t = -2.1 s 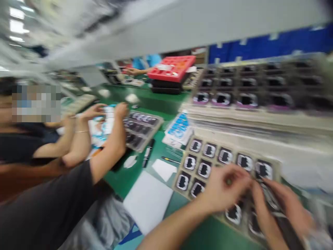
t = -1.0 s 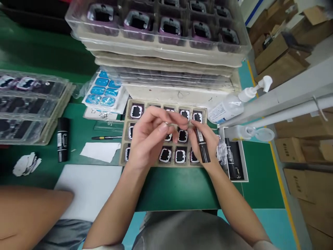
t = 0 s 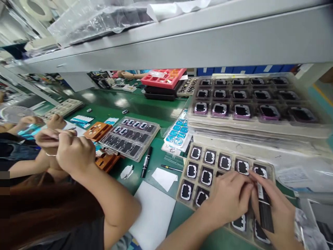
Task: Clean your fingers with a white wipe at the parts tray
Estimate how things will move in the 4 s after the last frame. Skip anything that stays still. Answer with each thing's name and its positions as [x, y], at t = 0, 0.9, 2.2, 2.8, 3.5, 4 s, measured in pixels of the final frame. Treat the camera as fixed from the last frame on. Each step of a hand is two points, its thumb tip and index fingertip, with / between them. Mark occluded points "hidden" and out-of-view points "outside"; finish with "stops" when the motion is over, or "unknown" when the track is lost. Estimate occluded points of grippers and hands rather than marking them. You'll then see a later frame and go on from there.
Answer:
black marker pen: [264, 204] [269, 212] [272, 216] [270, 214] [265, 216] [266, 216]
left hand: [250, 187]/[251, 185] [253, 189]/[255, 189] [256, 188]/[254, 188] [251, 190]/[252, 188] [248, 191]/[246, 192] [247, 189]/[246, 189]
right hand: [251, 186]/[250, 173] [254, 186]/[256, 178] [253, 187]/[258, 180] [252, 188]/[259, 179] [250, 191]/[252, 181] [255, 193]/[254, 180]

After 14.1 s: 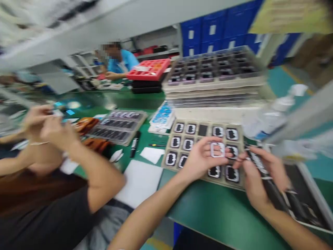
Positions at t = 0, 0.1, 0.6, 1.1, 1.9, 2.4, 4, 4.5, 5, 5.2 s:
black marker pen: [266, 179] [268, 178] [288, 189] [283, 186] [236, 170] [234, 162] [239, 164] stops
purple and white watch case: [217, 149] [222, 151] [223, 167] [221, 146] hidden hidden [205, 130] stops
white wipe: hidden hidden hidden hidden hidden hidden outside outside hidden [253, 122]
left hand: [235, 165]/[224, 142] [233, 167]/[225, 142] [177, 181]/[226, 154] [184, 133]/[221, 133] [212, 134]/[205, 120] [211, 137]/[203, 123] outside outside unknown
right hand: [248, 161]/[252, 150] [251, 161]/[252, 150] [260, 162]/[258, 151] [253, 160]/[253, 149] [249, 169]/[230, 150] [243, 171]/[230, 152] unknown

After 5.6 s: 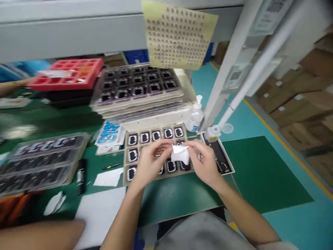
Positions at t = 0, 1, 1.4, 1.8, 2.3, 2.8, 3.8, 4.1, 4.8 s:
white wipe: [180, 154] [217, 129] [210, 133] [201, 138] [191, 144] [177, 154] [180, 153] [171, 169] [168, 169]
left hand: [175, 149]/[175, 146] [169, 149]/[171, 151] [167, 148]/[170, 149] [164, 148]/[167, 148] [172, 157]/[167, 142] [169, 151]/[168, 144] [141, 141]/[161, 138] [132, 144]/[162, 134] [130, 143]/[159, 138]
right hand: [194, 148]/[188, 147] [220, 139]/[216, 128] unknown

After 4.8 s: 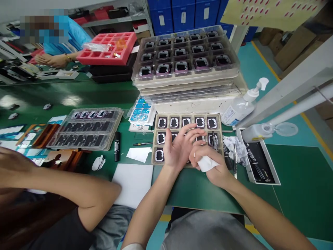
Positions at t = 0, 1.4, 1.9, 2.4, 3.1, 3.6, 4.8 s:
white wipe: [207, 163] [188, 160] [188, 163] [188, 164] [214, 141] [211, 144] [210, 140]
left hand: [167, 126]/[196, 126] [172, 133]/[199, 119] [176, 132]/[201, 120] [177, 134]/[201, 120] [185, 153]/[193, 123] [198, 164]/[187, 122] [188, 156]/[185, 118]
right hand: [199, 157]/[196, 164] [189, 160]/[195, 165] [192, 160]/[192, 167] [193, 155]/[192, 161] [211, 138]/[219, 145] [210, 140]/[219, 147] [204, 141]/[208, 136]

